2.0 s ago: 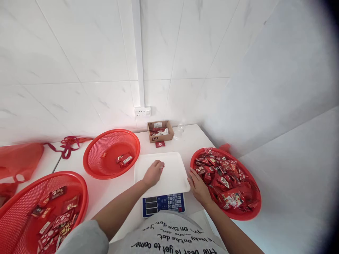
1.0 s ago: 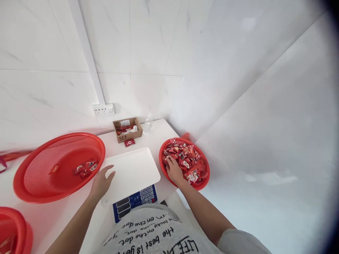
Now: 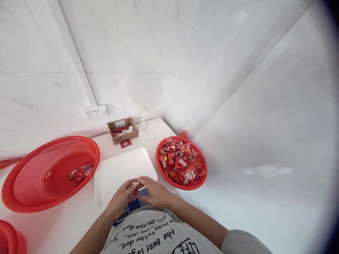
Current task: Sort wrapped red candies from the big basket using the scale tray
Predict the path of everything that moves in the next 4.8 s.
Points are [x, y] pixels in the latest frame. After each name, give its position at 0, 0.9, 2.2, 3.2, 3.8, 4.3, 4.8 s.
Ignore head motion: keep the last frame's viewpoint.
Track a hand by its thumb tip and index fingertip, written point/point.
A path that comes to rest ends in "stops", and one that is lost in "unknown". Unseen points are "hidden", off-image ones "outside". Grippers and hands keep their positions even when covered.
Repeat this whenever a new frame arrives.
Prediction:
small dark red wrapped candy: [136, 188] [114, 179] stops
small dark red wrapped candy: hidden hidden [133, 183] [123, 173] stops
large red candy packet with gold print: hidden hidden hidden hidden hidden [160, 165] [139, 181]
left hand: [138, 182]/[140, 179] [133, 184]/[134, 182] [142, 181]/[144, 185] [136, 183]/[133, 173] [139, 182]/[140, 170] [138, 179]/[139, 175] [137, 175]/[143, 175]
right hand: [141, 200]/[137, 179] [181, 163]/[177, 156] [139, 183]/[141, 193] [142, 185]/[139, 184] [172, 172]/[171, 162] [164, 160]/[163, 159] [141, 183]/[143, 191]

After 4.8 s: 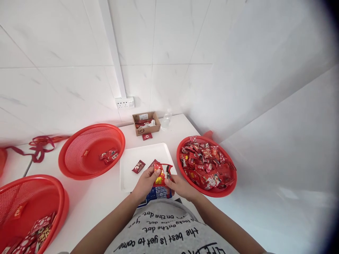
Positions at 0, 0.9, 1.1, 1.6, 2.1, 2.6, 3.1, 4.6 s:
large red candy packet with gold print: [162, 174] [163, 172] [163, 172] [164, 175] [162, 184] [161, 187] [164, 194] [161, 178]
left hand: [161, 168]/[166, 169] [163, 175]/[164, 185] [163, 175]/[165, 185] [165, 181]/[166, 190] [162, 175]/[167, 176] [161, 176]/[166, 178] [165, 182]/[163, 189] [158, 169]/[157, 173]

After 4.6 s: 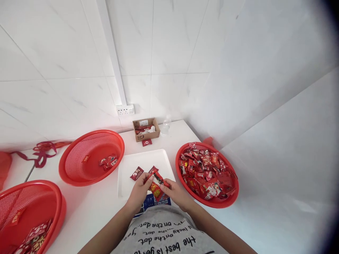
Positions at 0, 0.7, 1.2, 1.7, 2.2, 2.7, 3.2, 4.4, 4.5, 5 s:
large red candy packet with gold print: [157, 186] [177, 190] [195, 204] [207, 218] [207, 215] [203, 210] [194, 208] [196, 192] [197, 189] [192, 192]
left hand: [154, 176]/[154, 181] [178, 183]/[176, 179] [198, 198]/[194, 196] [209, 211]/[205, 212] [215, 210]/[214, 210] [210, 207]/[208, 206] [201, 204]/[202, 207] [198, 193]/[196, 200] [197, 191]/[195, 199] [192, 194]/[192, 202]
right hand: [160, 185]/[159, 187] [178, 186]/[168, 188] [197, 203]/[184, 197] [209, 217]/[195, 209] [212, 209]/[204, 218] [208, 205]/[201, 213] [201, 200]/[196, 210] [201, 190]/[199, 200] [201, 187]/[200, 198] [199, 189]/[196, 200]

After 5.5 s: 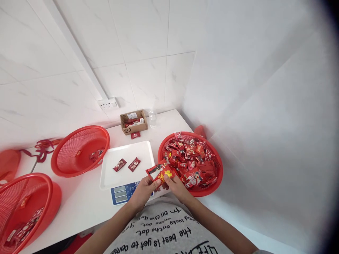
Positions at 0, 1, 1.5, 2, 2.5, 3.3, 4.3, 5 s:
large red candy packet with gold print: [162, 174] [159, 178] [158, 177] [153, 175] [130, 166] [129, 180] [143, 171] [141, 181]
left hand: [161, 180]/[163, 185] [156, 175]/[158, 177] [157, 179]/[156, 189] [151, 177]/[156, 182] [127, 164]/[133, 165] [129, 172]/[135, 172] [141, 176]/[145, 183] [141, 173]/[147, 174]
right hand: [164, 174]/[163, 183] [156, 186]/[158, 194] [156, 183]/[155, 190] [149, 180]/[146, 181] [128, 168]/[127, 174] [130, 177]/[128, 181] [142, 176]/[141, 179] [145, 173]/[142, 174]

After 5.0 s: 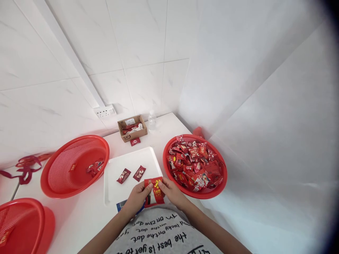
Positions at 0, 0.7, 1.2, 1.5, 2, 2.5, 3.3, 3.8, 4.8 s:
large red candy packet with gold print: [154, 191] [160, 197] [157, 192] [159, 184] [156, 180] [153, 182] [150, 196] [146, 189] [149, 176]
left hand: [153, 183]/[157, 183] [156, 185]/[154, 193] [152, 179]/[153, 184] [160, 184]/[163, 188] [157, 183]/[161, 192] [155, 186]/[154, 200] [148, 192]/[152, 188] [144, 182]/[147, 179] [140, 182]/[136, 168]
right hand: [158, 182]/[153, 184] [156, 188]/[161, 194] [158, 191]/[156, 198] [160, 184]/[157, 190] [158, 185]/[160, 196] [157, 183]/[154, 193] [152, 183]/[149, 186] [150, 188]/[148, 192] [150, 190]/[148, 176]

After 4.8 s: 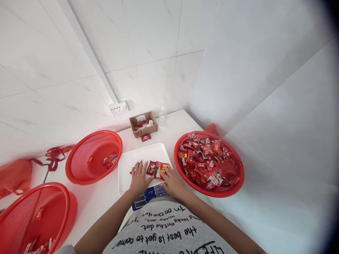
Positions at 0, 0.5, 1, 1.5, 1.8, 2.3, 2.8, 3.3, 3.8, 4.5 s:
large red candy packet with gold print: [162, 170] [152, 168] stops
small red candy packet with round white logo: hidden hidden hidden [189, 155] [189, 155] [188, 158] [172, 164] [162, 169] stops
right hand: [162, 183]/[160, 171] [153, 183]/[149, 171] [183, 167]/[182, 158] [186, 170]/[180, 166] [187, 167]/[186, 156] [192, 161]/[190, 155] [180, 166]/[176, 159] [174, 172]/[175, 162] stops

